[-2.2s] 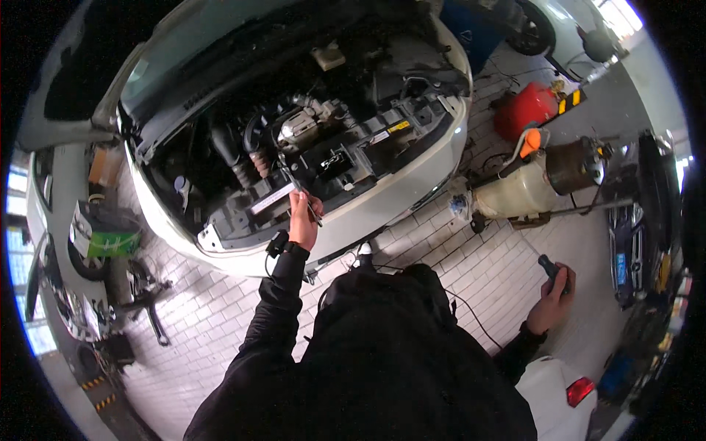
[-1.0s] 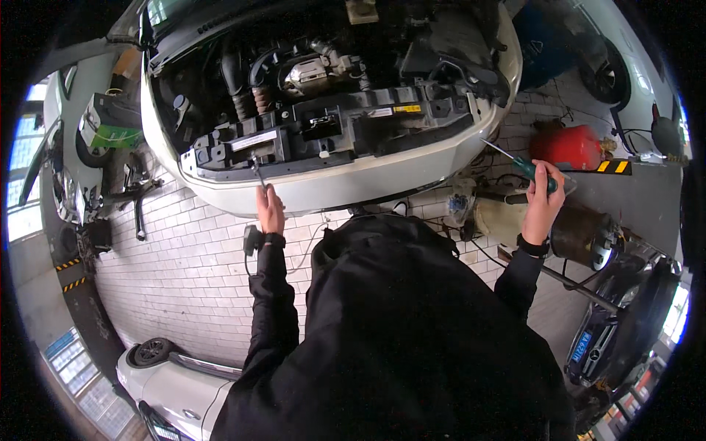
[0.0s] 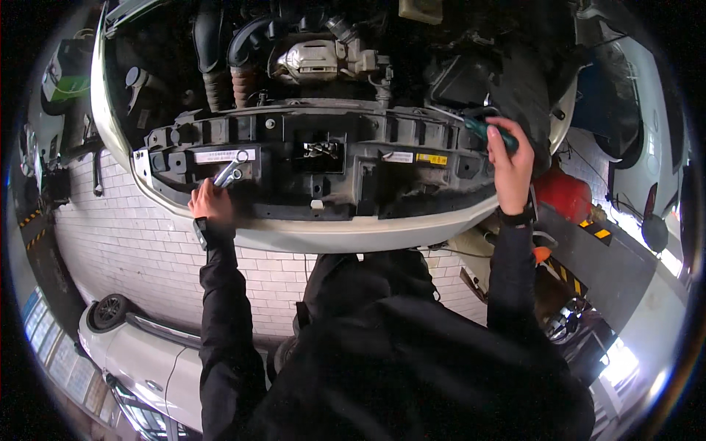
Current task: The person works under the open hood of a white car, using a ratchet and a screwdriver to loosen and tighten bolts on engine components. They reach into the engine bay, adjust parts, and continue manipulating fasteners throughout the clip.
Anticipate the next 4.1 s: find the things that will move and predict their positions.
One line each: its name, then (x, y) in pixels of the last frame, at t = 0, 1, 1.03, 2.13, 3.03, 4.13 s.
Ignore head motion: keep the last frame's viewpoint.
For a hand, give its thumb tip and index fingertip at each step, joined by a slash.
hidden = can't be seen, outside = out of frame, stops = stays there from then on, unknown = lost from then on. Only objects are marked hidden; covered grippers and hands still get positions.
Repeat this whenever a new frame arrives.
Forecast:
green-handled screwdriver: (473, 126) (412, 49) (412, 50) outside (339, 247) (267, 184)
chrome ratchet with extension bar: hidden hidden hidden hidden (273, 233) (400, 258)
silver combination wrenches: (226, 174) (216, 189) (216, 189) (230, 179) (237, 190) (273, 163)
left hand: (222, 189)/(214, 183) (214, 200)/(208, 193) (214, 200)/(208, 193) (219, 194)/(215, 185) (252, 215)/(274, 193) (282, 194)/(285, 209)
right hand: (491, 130)/(489, 125) (428, 55)/(429, 53) (426, 53)/(428, 52) outside (343, 230)/(362, 218) (439, 249)/(445, 249)

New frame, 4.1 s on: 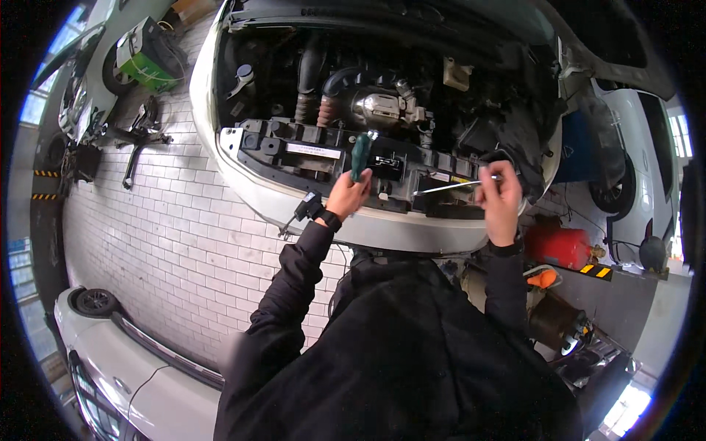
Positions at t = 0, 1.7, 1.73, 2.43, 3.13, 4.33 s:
green-handled screwdriver: (359, 163) (316, 170) (316, 170) (316, 170) (315, 171) (308, 174)
chrome ratchet with extension bar: (461, 184) (431, 89) (432, 87) (437, 80) (423, 87) (417, 92)
silver combination wrenches: (367, 149) (319, 162) (319, 162) (319, 163) (319, 163) (314, 167)
left hand: (368, 171)/(365, 187) (307, 174)/(302, 166) (308, 174)/(303, 166) (308, 175)/(301, 165) (306, 175)/(300, 166) (304, 178)/(299, 170)
right hand: (483, 170)/(485, 175) (432, 69)/(432, 70) (432, 69)/(432, 70) (432, 64)/(434, 63) (425, 85)/(425, 81) (417, 96)/(420, 90)

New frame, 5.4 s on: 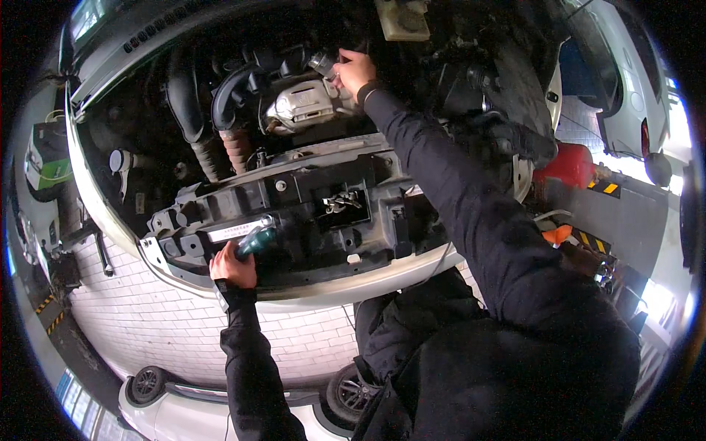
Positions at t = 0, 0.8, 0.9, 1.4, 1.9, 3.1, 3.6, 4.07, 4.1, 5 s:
chrome ratchet with extension bar: (338, 61) (346, 58) (354, 57) (337, 58) (347, 56) (362, 53) (347, 60) (349, 57) (350, 58) (384, 68)
right hand: (336, 66)/(339, 50) (347, 63)/(348, 47) (357, 61)/(353, 48) (332, 65)/(337, 51) (350, 63)/(348, 48) (367, 64)/(360, 45) (343, 66)/(347, 47) (348, 62)/(350, 47) (344, 63)/(348, 47) (402, 67)/(395, 65)

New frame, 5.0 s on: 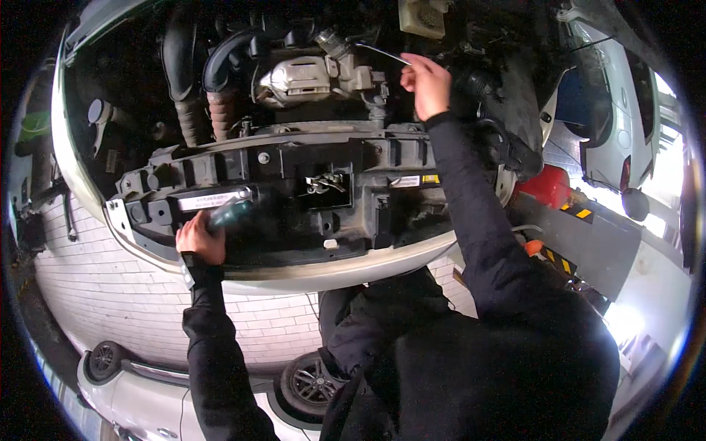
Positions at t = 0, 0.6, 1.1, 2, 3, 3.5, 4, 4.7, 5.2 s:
green-handled screwdriver: (223, 218) (219, 218) (220, 219) (213, 221) (212, 218) (210, 198) (207, 194) (213, 193) (213, 190)
chrome ratchet with extension bar: (392, 56) (464, 50) (463, 47) (422, 50) (488, 126) (462, 199) (465, 189) (455, 188) (457, 186)
silver combination wrenches: (226, 205) (221, 205) (224, 206) (219, 208) (217, 205) (217, 185) (217, 180) stops
left hand: (218, 226)/(207, 215) (212, 227)/(202, 216) (213, 226)/(202, 215) (209, 231)/(196, 213) (208, 227)/(199, 219) (208, 209)/(196, 202) (208, 199)/(194, 196) (212, 201)/(198, 198) (212, 201)/(197, 192)
right hand: (410, 59)/(403, 56) (471, 47)/(466, 52) (472, 41)/(471, 43) (410, 51)/(412, 48) (471, 126)/(471, 119) (454, 204)/(462, 192) (452, 197)/(466, 183) (452, 189)/(463, 175) (453, 187)/(463, 174)

